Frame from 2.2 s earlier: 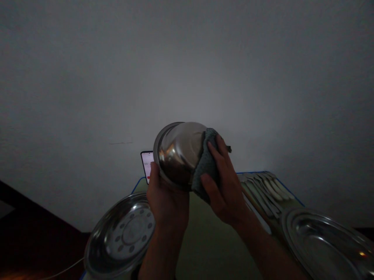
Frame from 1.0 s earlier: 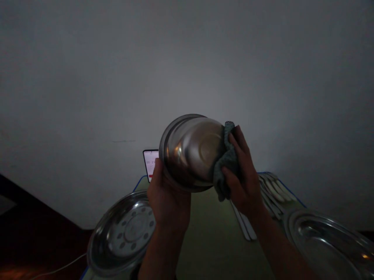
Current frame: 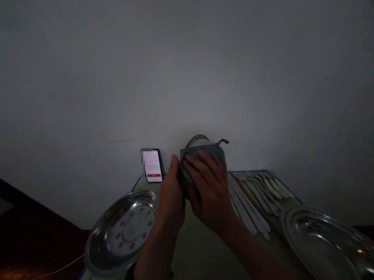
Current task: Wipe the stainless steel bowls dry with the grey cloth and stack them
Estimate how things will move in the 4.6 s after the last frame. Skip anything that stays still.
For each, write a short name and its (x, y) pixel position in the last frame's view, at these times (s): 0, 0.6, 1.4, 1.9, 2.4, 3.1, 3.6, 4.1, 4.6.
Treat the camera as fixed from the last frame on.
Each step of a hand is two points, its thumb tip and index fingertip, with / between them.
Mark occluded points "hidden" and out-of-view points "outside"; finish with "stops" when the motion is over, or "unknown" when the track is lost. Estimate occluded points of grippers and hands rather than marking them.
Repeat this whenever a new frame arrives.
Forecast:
steel bowl with sticker: (198, 159) (196, 164) (201, 166) (196, 156) (194, 155) (198, 164) (190, 153) (188, 154) (201, 168)
grey cloth: (205, 158) (218, 165) (225, 165) (225, 166) (222, 168) (213, 158) (222, 172) (222, 202) (212, 163)
left hand: (177, 155)/(188, 159) (175, 161)/(186, 155) (176, 160)/(182, 159) (168, 158)/(174, 156) (164, 156)/(173, 155) (191, 158)/(192, 175) (174, 150)/(179, 153) (178, 153)/(181, 164) (194, 160)/(200, 172)
right hand: (190, 182)/(183, 163) (222, 159)/(220, 144) (228, 154)/(222, 142) (232, 149)/(227, 138) (231, 148)/(223, 140) (218, 162)/(211, 142) (220, 153)/(214, 142) (207, 176)/(203, 182) (214, 162)/(209, 147)

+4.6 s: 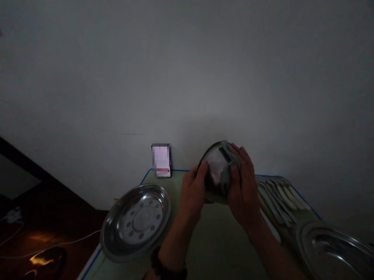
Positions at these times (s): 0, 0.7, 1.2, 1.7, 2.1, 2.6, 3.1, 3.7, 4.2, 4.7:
steel bowl with sticker: (215, 170) (203, 165) (222, 188) (228, 181) (241, 194) (253, 203) (260, 214) (270, 229) outside outside
grey cloth: (228, 166) (226, 193) (228, 236) stops
stack of nested steel bowls: (336, 255) (336, 255) (336, 255) (336, 255) (336, 255) outside outside (280, 221) outside outside
left hand: (209, 161)/(213, 174) (192, 156)/(194, 172) (231, 200)/(220, 205) (205, 172)/(207, 175) (228, 175)/(226, 171) (246, 185)/(236, 174) unknown
right hand: (231, 166)/(226, 149) (224, 179)/(218, 181) (237, 178)/(223, 182) (257, 186)/(242, 179) (322, 228)/(323, 208) (353, 251)/(349, 242) (360, 232)/(341, 217) (298, 198)/(290, 182) outside/(350, 225) (373, 240)/(368, 225)

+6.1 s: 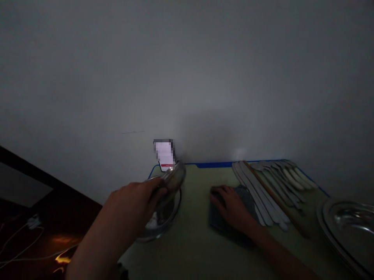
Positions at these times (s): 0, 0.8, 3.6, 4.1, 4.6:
grey cloth: (232, 214) (232, 214) (226, 183) (224, 183) (221, 182)
steel bowl with dotted base: (164, 191) (197, 165) (217, 188) (219, 190) (221, 193)
left hand: (163, 191)/(162, 194) (182, 157)/(177, 146) (205, 189)/(202, 176) unknown

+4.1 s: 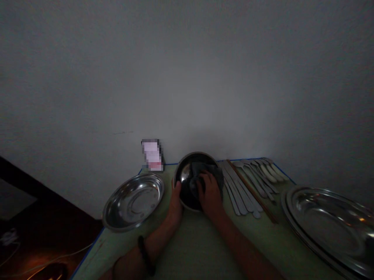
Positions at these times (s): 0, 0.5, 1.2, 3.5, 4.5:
grey cloth: (205, 178) (199, 177) (194, 190) (194, 177) (191, 184)
right hand: (200, 180)/(197, 175) (195, 174)/(194, 170) (197, 206)/(189, 199) (184, 192)/(182, 175) (185, 194)/(182, 177)

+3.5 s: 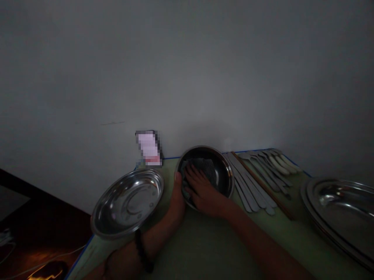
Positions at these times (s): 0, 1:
grey cloth: (198, 173) (192, 181)

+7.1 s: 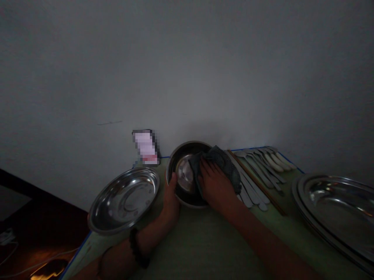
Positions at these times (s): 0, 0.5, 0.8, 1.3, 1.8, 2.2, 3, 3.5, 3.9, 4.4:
grey cloth: (217, 169) (192, 189) (216, 165) (211, 154) (211, 161) (208, 160) (214, 162) (222, 145) (222, 150) (222, 142)
steel bowl with dotted base: hidden (195, 171) (199, 177) (204, 187) (196, 178) (200, 179) (191, 168) (206, 174) (199, 164) (204, 171)
right hand: (200, 176)/(199, 161) (181, 198)/(170, 184) (205, 180)/(199, 170) (213, 159)/(208, 140) (215, 175)/(205, 176) (208, 163)/(215, 140) (211, 161)/(213, 155) (227, 148)/(222, 140) (218, 154)/(221, 154) (223, 149)/(221, 143)

